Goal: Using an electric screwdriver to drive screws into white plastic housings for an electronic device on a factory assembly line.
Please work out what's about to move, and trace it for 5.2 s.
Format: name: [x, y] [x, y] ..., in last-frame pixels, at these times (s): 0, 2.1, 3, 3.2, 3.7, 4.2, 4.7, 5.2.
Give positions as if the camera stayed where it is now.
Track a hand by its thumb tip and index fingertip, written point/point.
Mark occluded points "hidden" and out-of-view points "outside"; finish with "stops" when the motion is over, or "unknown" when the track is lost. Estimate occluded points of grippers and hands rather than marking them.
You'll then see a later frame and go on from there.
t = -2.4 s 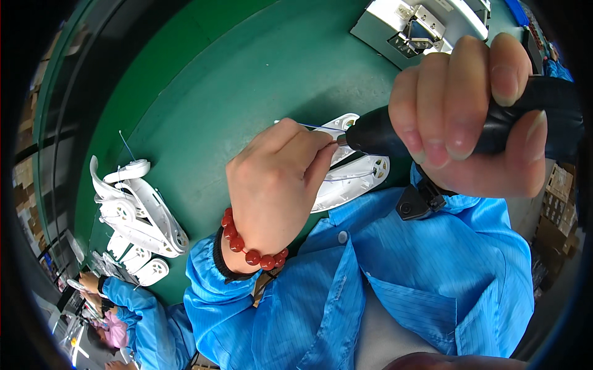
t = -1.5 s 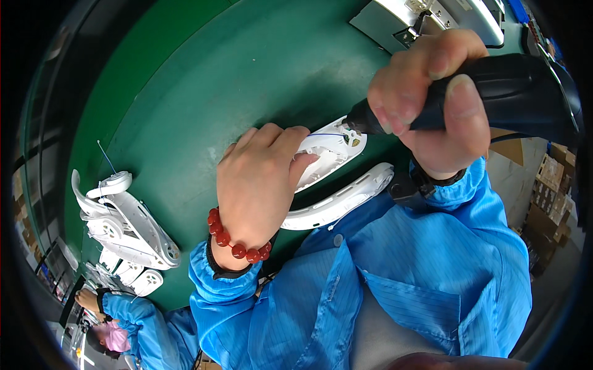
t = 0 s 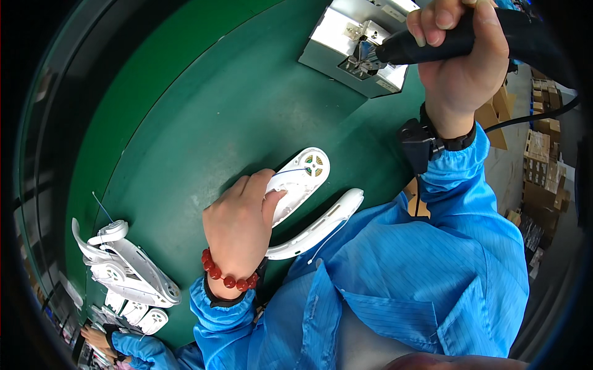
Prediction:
black electric screwdriver: [473, 39] [461, 58] [406, 165] [346, 185] [346, 197] [495, 165] [482, 38] [456, 28]
white plastic housing with wire: [293, 185] [289, 177] [282, 187] [274, 193] [274, 196] [225, 135] [110, 71] [110, 71]
white plastic housing with wire: [317, 230] [317, 230] [317, 230] [317, 230] [317, 230] [317, 230] [323, 217] [298, 176]
left hand: [277, 193]/[266, 177] [275, 188]/[264, 170] [283, 183]/[274, 168] [280, 186]/[273, 169] [281, 184]/[270, 176] [211, 140]/[198, 121] [312, 243]/[311, 206] [281, 185]/[265, 176]
right hand: [488, 8]/[467, 6] [517, 62]/[482, 37] [488, 178]/[441, 125] [374, 224]/[334, 153] [317, 233]/[313, 161] [544, 201]/[538, 155] [475, 6]/[461, 10] [458, 6]/[438, 3]

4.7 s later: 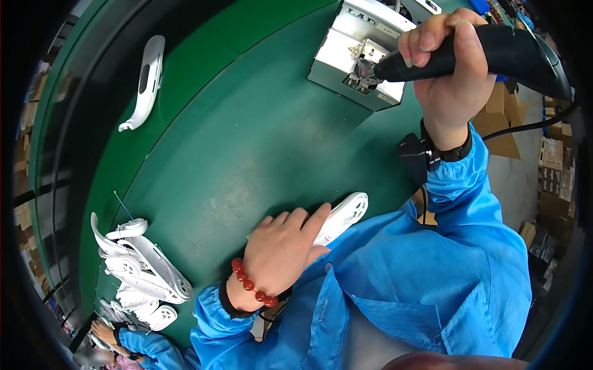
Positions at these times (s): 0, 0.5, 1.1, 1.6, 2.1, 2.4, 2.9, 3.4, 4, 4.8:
black electric screwdriver: [473, 54] [442, 49] [405, 108] [402, 107] [464, 42] [460, 42] [425, 139] [413, 156] [414, 196] [471, 45]
white plastic housing with wire: [332, 224] [309, 186] stops
left hand: [321, 248]/[321, 214] [295, 193]/[280, 184] [298, 193]/[285, 185] [295, 192]/[284, 186] [294, 194]/[281, 186] [292, 195]/[281, 187] [292, 192]/[281, 183] [293, 192]/[281, 184] stops
right hand: [465, 23]/[452, 29] [444, 28]/[426, 27] [407, 101]/[375, 89] [360, 109]/[357, 117] [481, 20]/[459, 12] [472, 16]/[450, 15] [465, 135]/[431, 112] [427, 172]/[405, 140] [391, 235]/[392, 193] [477, 25]/[454, 18]

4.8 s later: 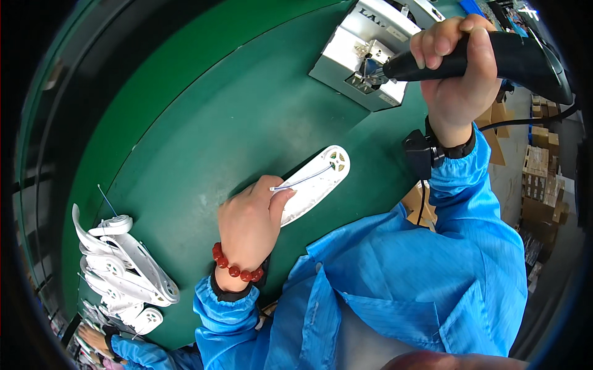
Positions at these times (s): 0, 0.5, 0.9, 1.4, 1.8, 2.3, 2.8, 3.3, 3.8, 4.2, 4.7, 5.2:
black electric screwdriver: [477, 57] [467, 53] [395, 183] [368, 183] [381, 178] [439, 166] [394, 135] [343, 135] [308, 163] stops
white plastic housing with wire: [308, 185] [301, 189] [272, 210] [267, 212] [281, 202] [223, 150] [68, 133] stops
bunch of white plastic housings: [123, 266] [123, 266] [123, 266] [123, 266] [123, 266] [123, 266] [123, 266] [123, 266] [123, 266] [123, 266] [117, 269] [119, 286]
left hand: [288, 190]/[276, 186] [289, 194]/[277, 187] [296, 193]/[281, 184] [297, 192]/[281, 184] [295, 188]/[283, 181] [239, 120]/[225, 116] [213, 234]/[204, 213] [171, 319]/[170, 311] [103, 295]/[95, 281] [102, 287]/[97, 276] [97, 297]/[94, 290] [110, 310]/[87, 298]
right hand: [484, 40]/[465, 31] [467, 30]/[446, 32] [468, 201]/[430, 162] [402, 199]/[371, 155] [362, 193]/[357, 151] [445, 165]/[426, 144] [402, 127]/[385, 114] [352, 132]/[333, 130] [246, 186]/[247, 182] [116, 200]/[118, 190] [94, 228]/[102, 191] [111, 275]/[97, 229]

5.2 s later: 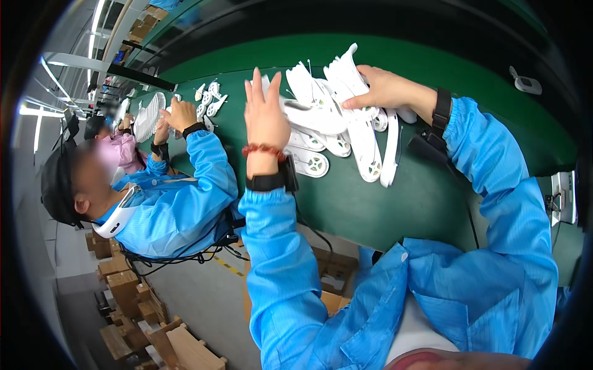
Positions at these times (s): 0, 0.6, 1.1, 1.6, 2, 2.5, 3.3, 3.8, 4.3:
bunch of white plastic housings: [338, 116] [327, 123] [366, 164] [406, 202] [457, 252] [495, 312] hidden hidden hidden
white plastic housing with wire: hidden hidden [328, 68] [328, 68] [328, 68] [328, 68] [328, 68] [328, 68] [357, 64]
left hand: [269, 111]/[273, 77] [310, 135]/[271, 140] [364, 195]/[332, 165] [384, 256]/[389, 236] [428, 270]/[438, 243] [487, 321]/[504, 298] [489, 347]/[493, 341] [297, 106]/[285, 99] [347, 63]/[328, 61]
right hand: [344, 103]/[356, 75] [327, 103]/[334, 85] [385, 157]/[385, 127] [445, 232]/[444, 201] [470, 287]/[484, 245] [485, 324]/[490, 310] [471, 321]/[467, 315] [550, 291]/[554, 285] [501, 219]/[504, 210]

